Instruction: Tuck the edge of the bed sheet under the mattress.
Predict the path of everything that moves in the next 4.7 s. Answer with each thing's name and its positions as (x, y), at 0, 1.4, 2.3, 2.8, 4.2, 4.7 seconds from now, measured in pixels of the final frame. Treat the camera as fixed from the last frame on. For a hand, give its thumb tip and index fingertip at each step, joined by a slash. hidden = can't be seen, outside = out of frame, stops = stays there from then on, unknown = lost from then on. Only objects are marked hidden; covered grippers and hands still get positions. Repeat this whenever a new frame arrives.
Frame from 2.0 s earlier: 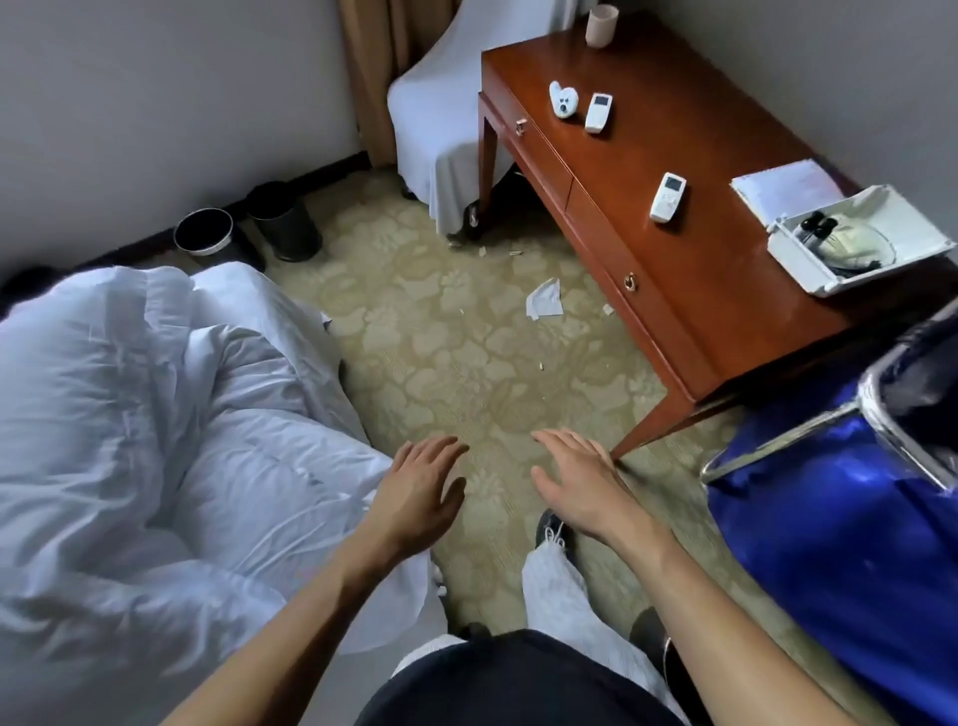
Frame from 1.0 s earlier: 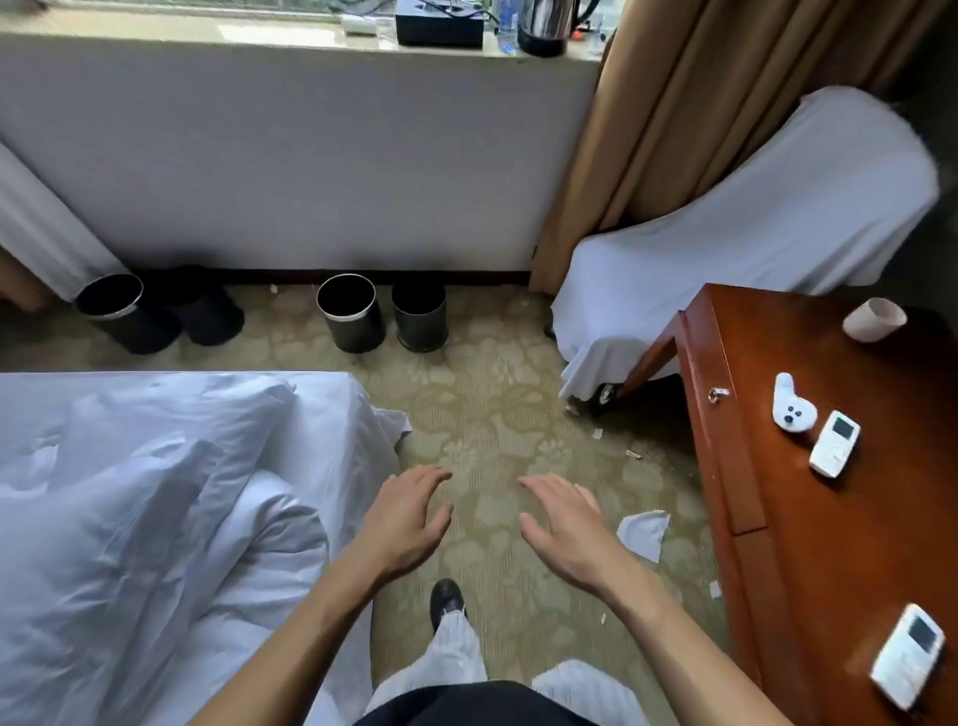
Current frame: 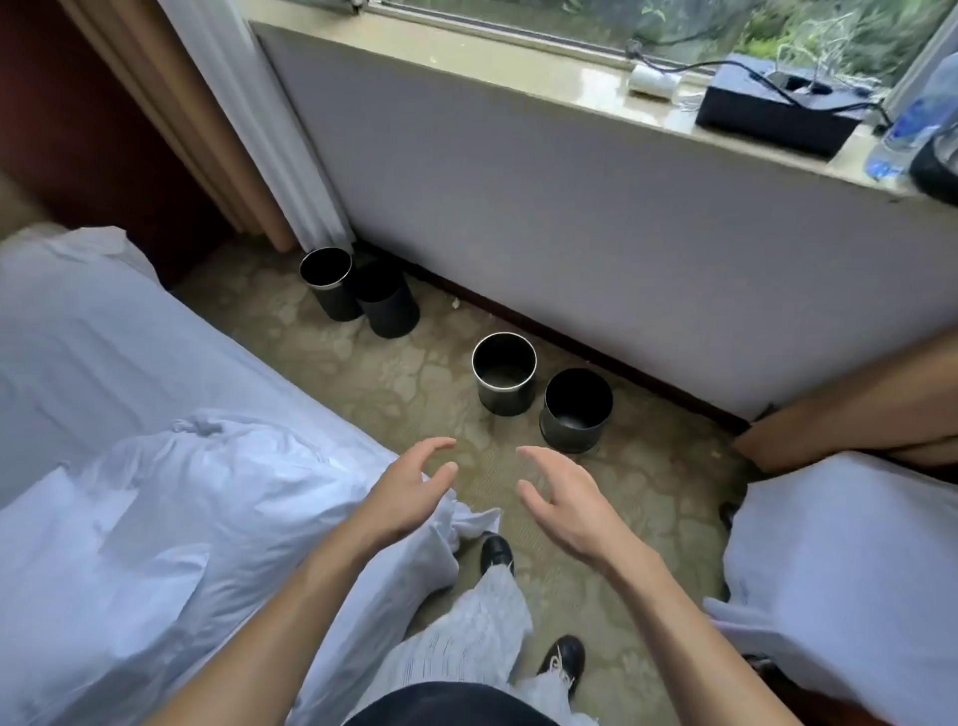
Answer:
white bed sheet: (120, 367) (120, 367) (120, 367) (120, 367) outside outside
left hand: (452, 463)/(457, 440) (280, 223)/(279, 220) (80, 163)/(78, 165) outside outside (7, 248)/(20, 263)
right hand: (523, 480)/(521, 446) (319, 195)/(309, 194) (99, 148)/(93, 154) (5, 154)/outside outside/(7, 238) (0, 238)/(5, 233)

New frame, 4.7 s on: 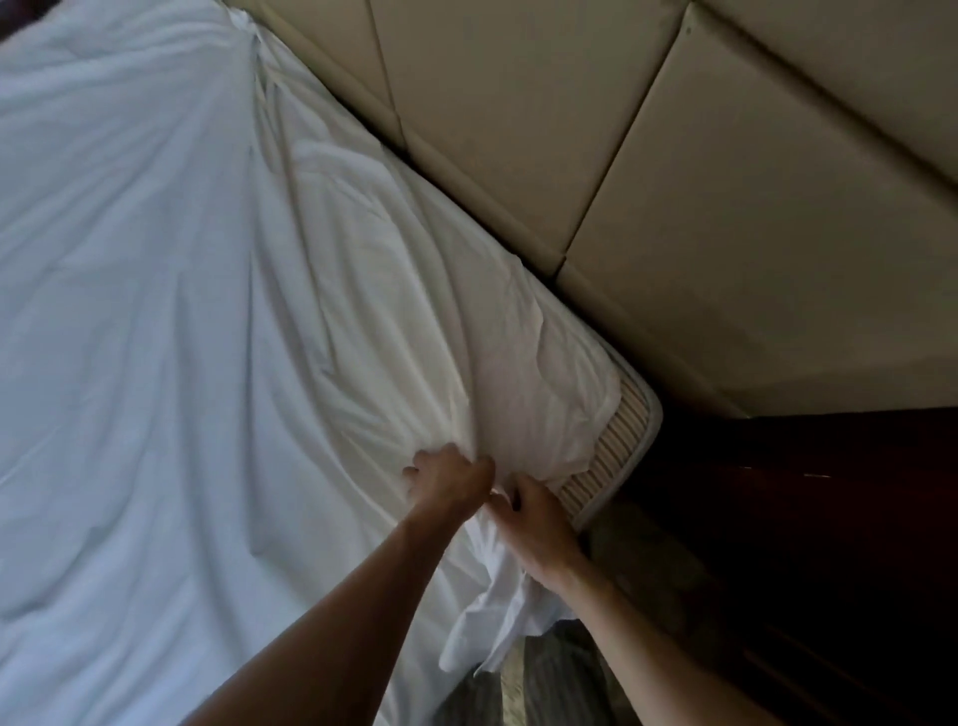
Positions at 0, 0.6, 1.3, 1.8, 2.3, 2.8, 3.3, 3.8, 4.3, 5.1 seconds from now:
white bed sheet: (180, 389) (216, 363) (294, 365) (303, 368) (302, 361) (295, 329) (323, 304) (328, 311) (341, 309) (341, 299)
left hand: (483, 457)/(456, 464) (578, 401)/(572, 437) (595, 402)/(607, 391) (559, 425)/(555, 424) (591, 431)/(592, 411) (619, 366)/(627, 366) (630, 344)/(633, 348) (571, 385)/(603, 341) (595, 381)/(594, 326) (599, 356)/(601, 324)
right hand: (478, 489)/(490, 508) (616, 435)/(619, 448) (611, 464)/(614, 439) (607, 433)/(591, 450) (583, 426)/(597, 422) (667, 387)/(643, 351) (668, 404)/(663, 360) (612, 420)/(634, 369) (597, 386)/(631, 352) (602, 376)/(620, 357)

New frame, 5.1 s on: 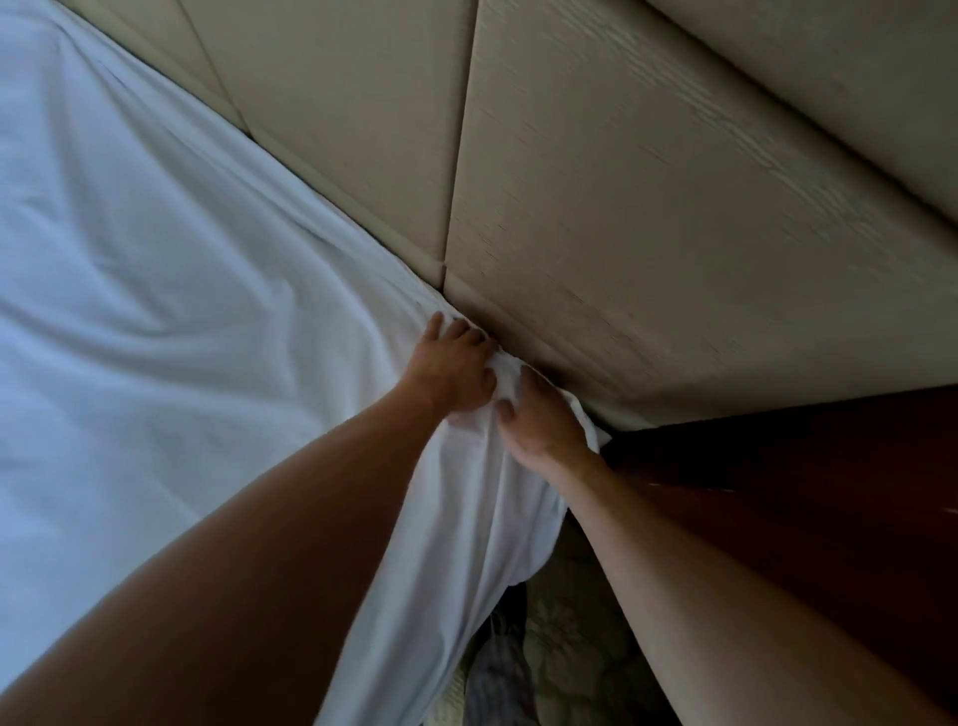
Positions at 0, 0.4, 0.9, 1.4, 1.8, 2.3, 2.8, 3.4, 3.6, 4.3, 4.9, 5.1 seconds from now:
white bed sheet: (165, 329) (88, 312) (57, 300) outside outside outside outside (101, 385) (69, 402) (97, 418) (145, 445) (157, 434)
left hand: (496, 374)/(498, 338) (434, 342)/(430, 292) (418, 312)/(429, 279) (349, 265)/(347, 231) (328, 229)/(341, 220) (289, 210)/(287, 188) (292, 209)/(294, 199) (424, 410)/(387, 409) (406, 412)/(405, 414) (448, 422)/(441, 425) (513, 538)/(508, 563) (512, 533)/(503, 546)
right hand: (501, 396)/(522, 372) (442, 389)/(483, 342) (437, 367)/(462, 328) (347, 325)/(376, 261) (342, 297)/(365, 245) (253, 253)/(302, 205) (298, 264)/(322, 220) (453, 465)/(484, 469) (462, 457)/(482, 467) (497, 470)/(508, 486) (551, 511)/(548, 532) (556, 512)/(552, 518)

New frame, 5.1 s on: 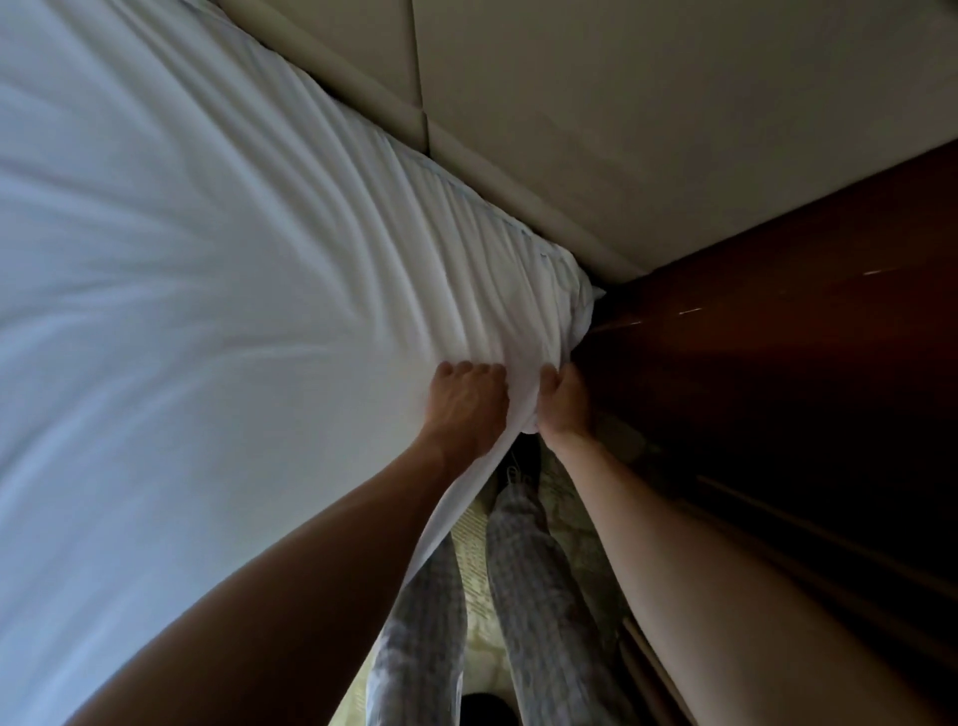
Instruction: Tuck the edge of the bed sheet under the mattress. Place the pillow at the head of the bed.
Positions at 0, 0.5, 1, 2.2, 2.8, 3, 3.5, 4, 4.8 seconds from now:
white bed sheet: (180, 314) (181, 283) (219, 268) (138, 255) outside outside stops
left hand: (503, 380)/(496, 392) (489, 350)/(507, 303) (499, 314)/(516, 256) (444, 339)/(453, 266) (433, 403)/(448, 342) (395, 454)/(392, 369) outside/(161, 656) outside unknown
right hand: (548, 365)/(547, 372) (512, 316)/(543, 289) (524, 267)/(552, 271) (482, 291)/(541, 243) (495, 371)/(515, 327) (486, 422)/(511, 353) outside/(376, 516) unknown

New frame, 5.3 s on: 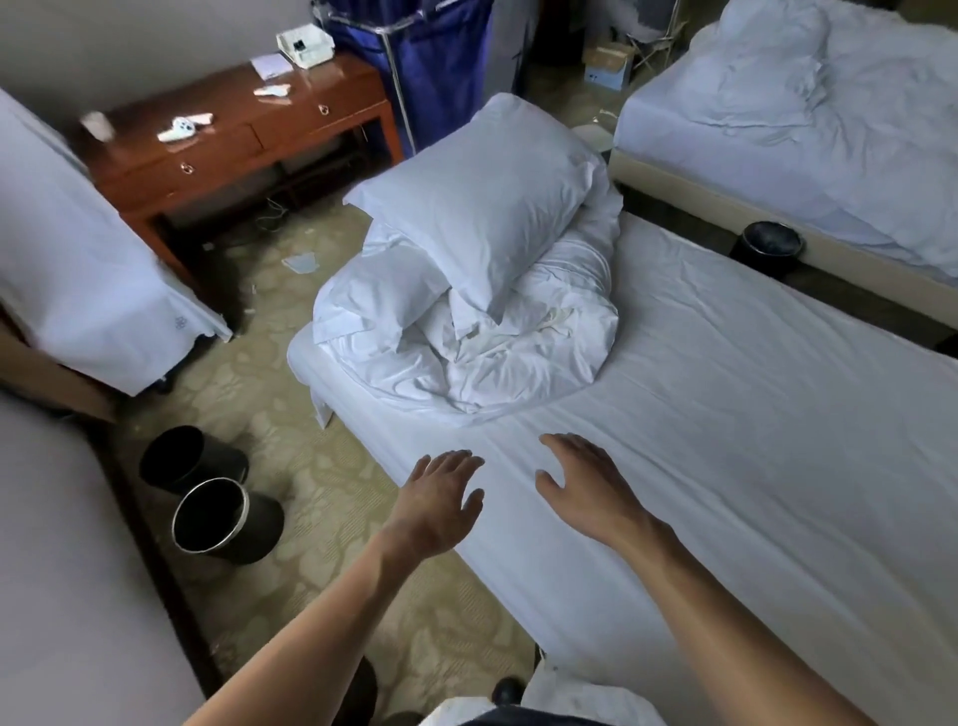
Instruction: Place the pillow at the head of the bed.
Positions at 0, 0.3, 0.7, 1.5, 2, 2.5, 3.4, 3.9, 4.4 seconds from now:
white pillow: (479, 195) (479, 195) (479, 195) (479, 195) (480, 194) (484, 214) (484, 199) (457, 207) (461, 257)
left hand: (480, 486)/(480, 451) (460, 399)/(460, 373) (417, 311)/(424, 297) (396, 227)/(403, 216) (427, 176)/(436, 156) (450, 150)/(432, 160) (438, 164)/(425, 158) (409, 170)/(395, 163) (417, 198)/(400, 185)
right hand: (540, 467)/(546, 432) (508, 391)/(511, 364) (468, 307)/(481, 295) (456, 246)/(473, 243) (475, 200)/(498, 208) (504, 201)/(513, 228) (503, 215)/(509, 222) (487, 214)/(485, 227) (505, 271)/(497, 278)

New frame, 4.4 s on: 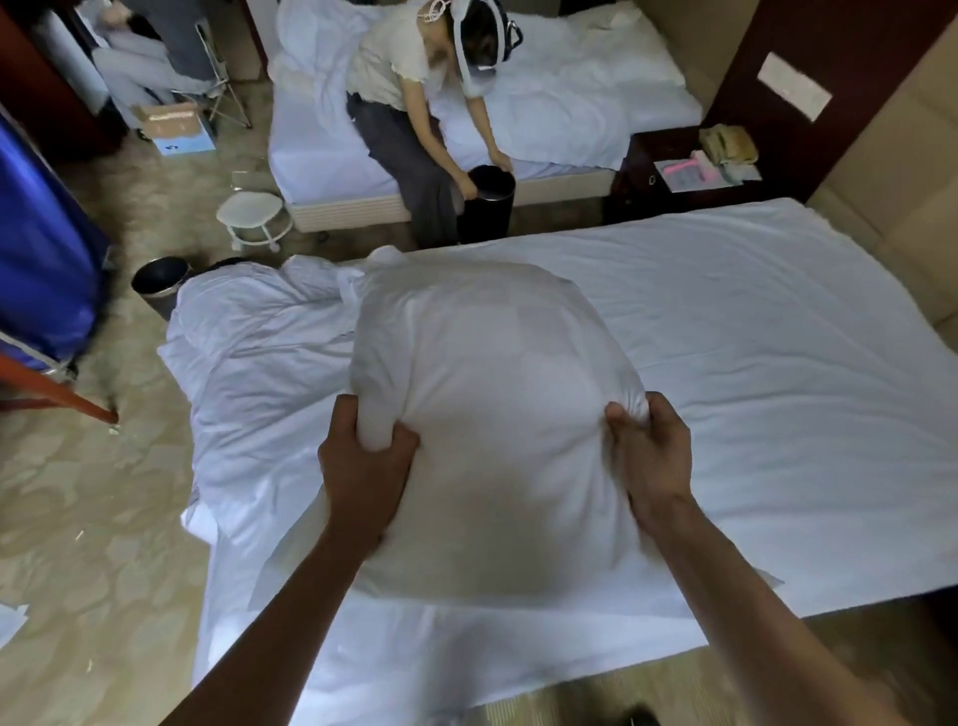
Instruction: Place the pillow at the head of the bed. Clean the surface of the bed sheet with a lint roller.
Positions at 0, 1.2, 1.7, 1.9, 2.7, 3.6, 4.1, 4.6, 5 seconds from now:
white pillow: (501, 434) (920, 403) (956, 360) outside outside (870, 339) (870, 339) (870, 339) hidden
left hand: (406, 425)/(376, 431) (955, 327)/(941, 329) outside outside outside outside outside/(950, 472) outside outside
right hand: (612, 409)/(620, 424) outside outside outside outside outside outside outside/(926, 658) outside

